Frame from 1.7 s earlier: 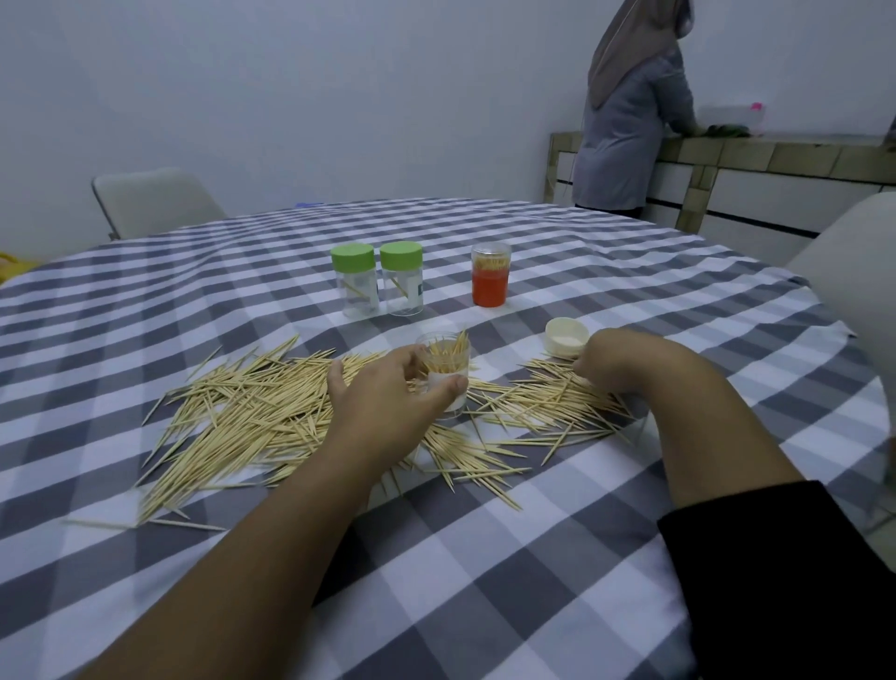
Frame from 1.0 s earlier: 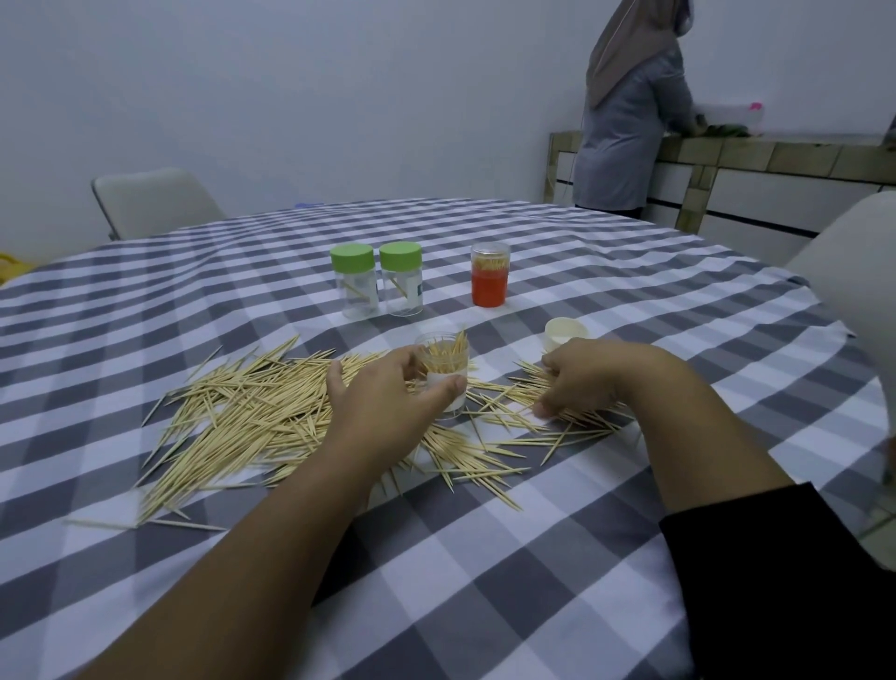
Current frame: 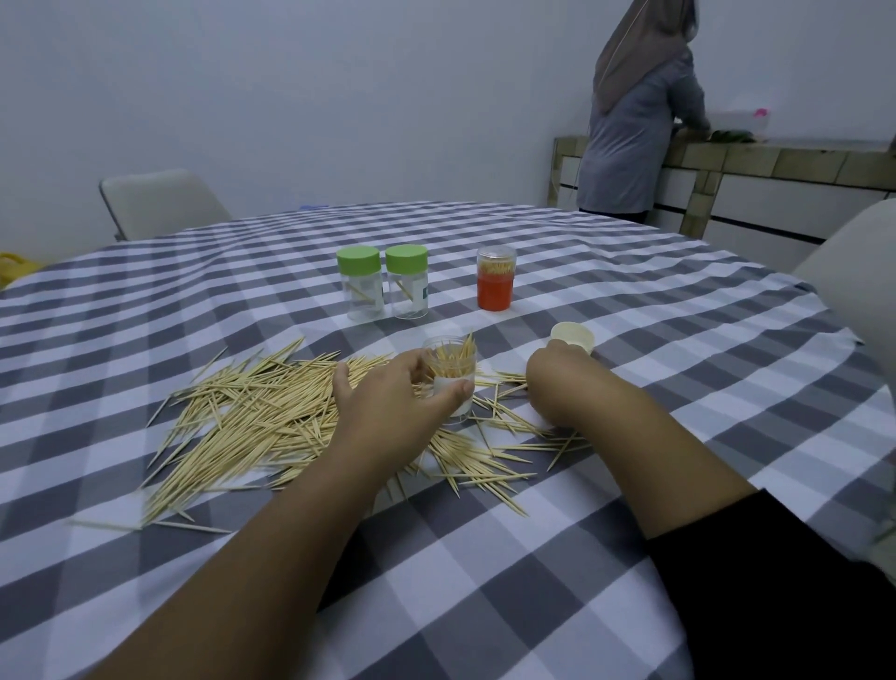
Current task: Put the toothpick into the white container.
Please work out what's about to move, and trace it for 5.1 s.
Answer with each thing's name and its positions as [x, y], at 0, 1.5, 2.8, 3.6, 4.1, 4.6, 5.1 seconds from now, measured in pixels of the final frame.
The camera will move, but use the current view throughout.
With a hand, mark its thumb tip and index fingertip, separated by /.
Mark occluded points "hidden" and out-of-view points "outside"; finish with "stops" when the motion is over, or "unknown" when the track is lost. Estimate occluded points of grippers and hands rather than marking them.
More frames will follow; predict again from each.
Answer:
clear toothpick container with white label: [452, 374] [454, 377] [453, 381] [455, 383] [454, 383] [452, 386] [429, 371]
bunch of wooden toothpicks: hidden [517, 296] [453, 348] [459, 353] [456, 360] hidden hidden
left hand: [470, 366]/[449, 371] [472, 367]/[449, 371] [473, 364]/[452, 364] [475, 367]/[456, 364] [476, 367]/[457, 363] [467, 365]/[458, 361] [452, 361]/[426, 348]
right hand: [547, 401]/[543, 372] [516, 279]/[502, 270] [446, 308]/[443, 299] [463, 338]/[435, 313] [455, 330]/[433, 327] [430, 334]/[411, 301] [473, 328]/[470, 324]

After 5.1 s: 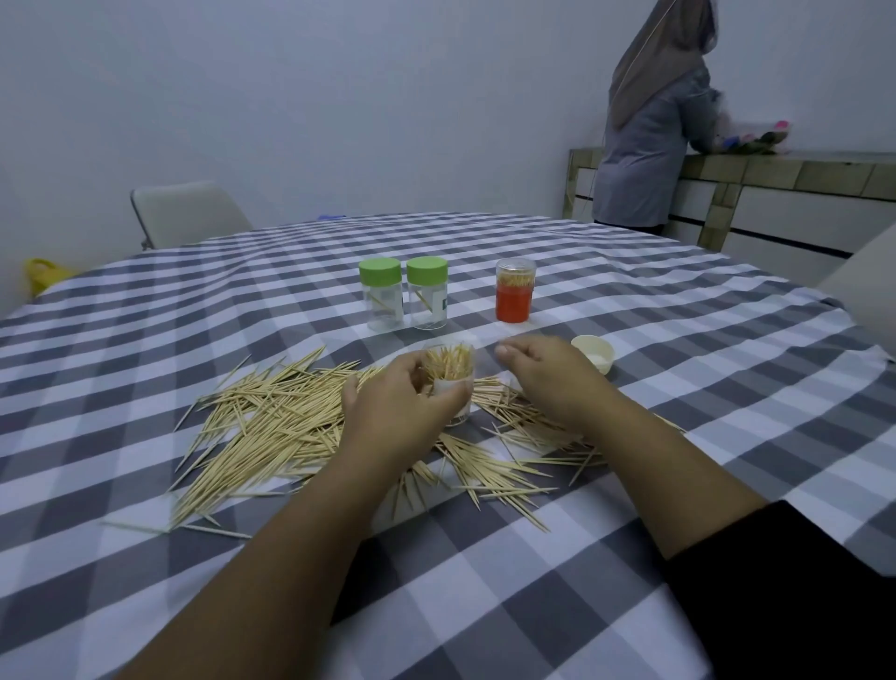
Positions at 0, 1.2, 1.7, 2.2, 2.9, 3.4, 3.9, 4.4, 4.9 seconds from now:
clear toothpick container with white label: [449, 381] [369, 352] [371, 352] [373, 353] [406, 364] [456, 385] [458, 389] [456, 391] [451, 393]
bunch of wooden toothpicks: hidden hidden hidden hidden [510, 326] [532, 290] [473, 338] [461, 361] [467, 366]
left hand: [473, 373]/[446, 358] [387, 342]/[361, 345] [392, 336]/[365, 340] [395, 342]/[367, 357] [426, 351]/[402, 347] [472, 375]/[453, 367] [475, 372]/[460, 372] [464, 375]/[456, 376] [460, 389]/[460, 368]
right hand: [494, 340]/[489, 335] [397, 418]/[383, 386] [443, 426]/[415, 372] [442, 408]/[434, 395] [503, 326]/[488, 327] [525, 284]/[507, 276] [468, 322]/[452, 321] [461, 323]/[443, 316] [426, 350]/[424, 310]

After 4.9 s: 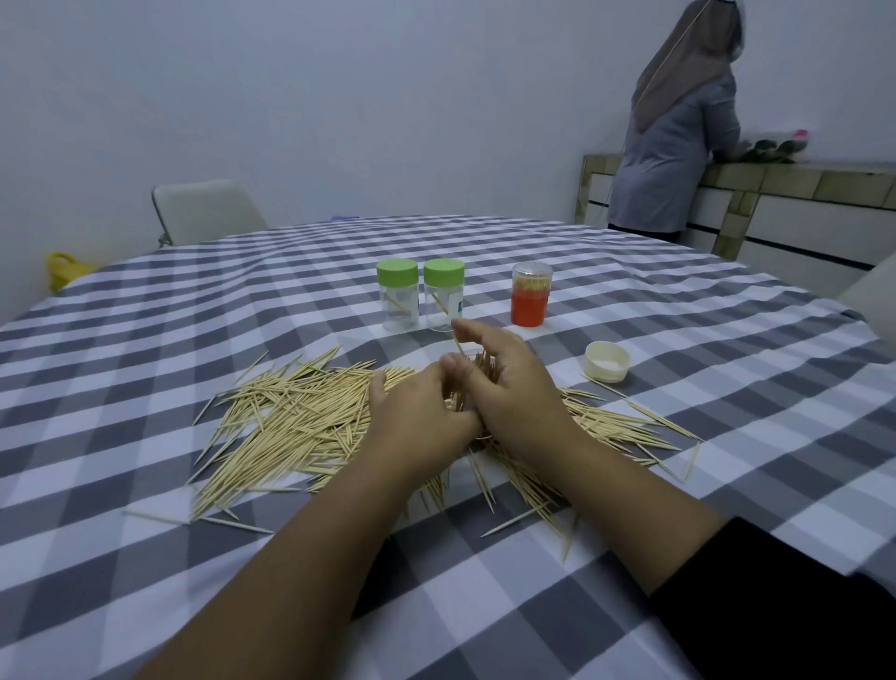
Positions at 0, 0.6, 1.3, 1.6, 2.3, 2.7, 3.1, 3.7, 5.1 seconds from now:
clear toothpick container with white label: [468, 395] [463, 398] [458, 396] [459, 393] [452, 396] [441, 402] [438, 402] [455, 408] [455, 408]
bunch of wooden toothpicks: hidden hidden hidden hidden [371, 335] [360, 297] [423, 346] [443, 349] [454, 372]
left hand: [476, 391]/[477, 370] [477, 401]/[462, 353] [373, 396]/[382, 398] [383, 380]/[394, 363] [376, 323]/[349, 298] [361, 285]/[357, 265] [427, 323]/[426, 302] [446, 337]/[450, 314] [446, 357]/[453, 301]
right hand: [444, 352]/[443, 312] [446, 361]/[441, 331] [441, 409]/[450, 316] [439, 406]/[450, 313] [429, 414]/[444, 317] [418, 424]/[442, 323] [414, 422]/[447, 311] [457, 339]/[448, 310] [471, 336]/[471, 292]

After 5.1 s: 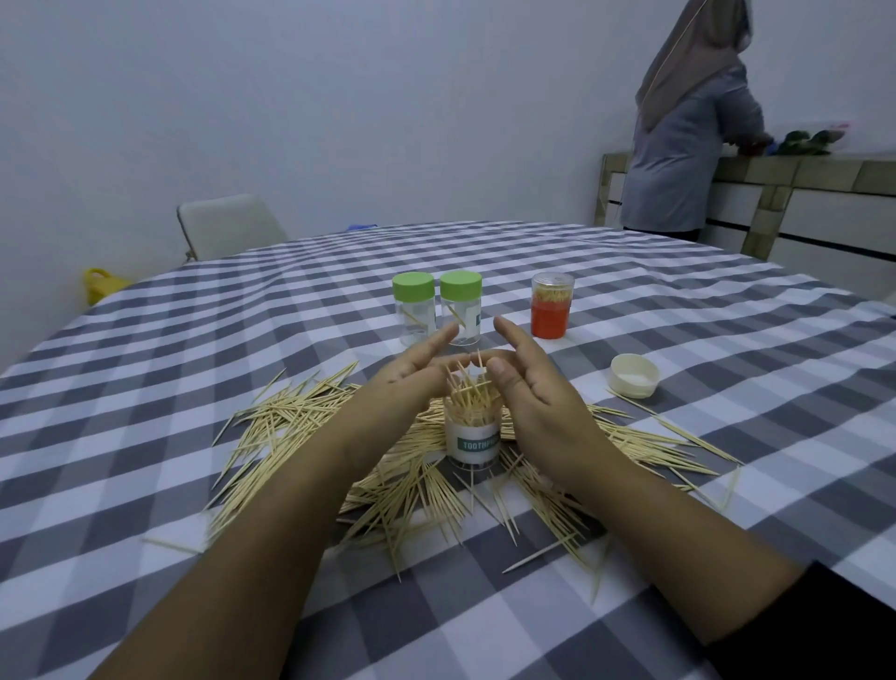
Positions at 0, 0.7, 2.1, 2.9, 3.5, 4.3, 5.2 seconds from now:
clear toothpick container with white label: [473, 430] hidden [472, 416] [486, 413] [486, 415] [470, 425] [474, 424]
bunch of wooden toothpicks: hidden hidden hidden hidden hidden [399, 345] [457, 371]
left hand: [464, 378]/[470, 318] [495, 436]/[500, 391] [507, 423]/[485, 362] [413, 414]/[410, 366] [419, 382]/[426, 356] [403, 329]/[397, 299] [468, 370]/[441, 322]
right hand: [490, 355]/[489, 309] [456, 382]/[441, 326] [465, 375]/[453, 345] [466, 416]/[479, 319] [464, 417]/[477, 319] [444, 427]/[456, 331] [448, 418]/[481, 311]

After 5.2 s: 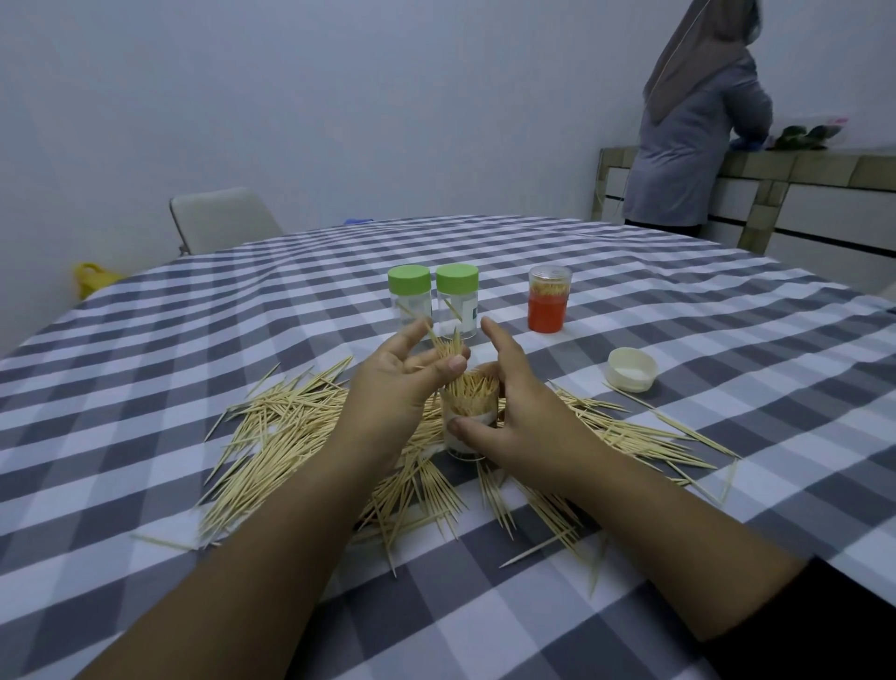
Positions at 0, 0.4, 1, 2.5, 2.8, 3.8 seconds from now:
clear toothpick container with white label: [470, 418] [474, 419] [469, 405] [497, 397] [495, 397] [463, 417]
bunch of wooden toothpicks: [454, 365] [465, 382] [467, 380] hidden hidden hidden
bunch of wooden toothpicks: hidden hidden hidden hidden [444, 410] [382, 316]
left hand: [464, 363]/[437, 316] [449, 332]/[477, 332] [480, 432]/[487, 403] [439, 406]/[446, 370] [438, 394]/[451, 373] [382, 301]/[394, 289]
right hand: [444, 412]/[478, 304] [450, 416]/[473, 312] [438, 386]/[458, 297] [484, 391]/[482, 310] [482, 393]/[482, 307] [446, 425]/[462, 313]

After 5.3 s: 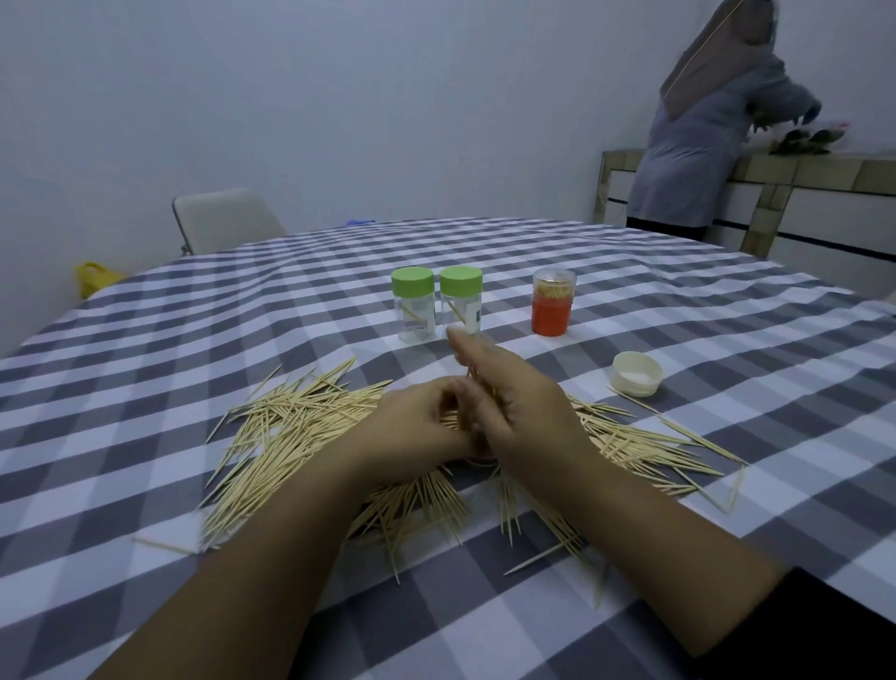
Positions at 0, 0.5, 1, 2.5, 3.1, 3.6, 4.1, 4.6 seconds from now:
bunch of wooden toothpicks: hidden hidden hidden hidden [398, 345] [392, 320] [440, 352] [428, 341]
left hand: [496, 448]/[494, 415] [488, 431]/[489, 393] [505, 439]/[499, 405] [429, 387]/[447, 366] [407, 331]/[425, 337] [392, 300]/[418, 306] [450, 330]/[476, 345] [435, 318]/[468, 328]
right hand: [456, 375]/[446, 313] [457, 386]/[441, 358] [470, 368]/[455, 322] [461, 425]/[470, 321] [457, 431]/[462, 328] [454, 431]/[459, 331] [452, 434]/[481, 308] [444, 440]/[473, 310]

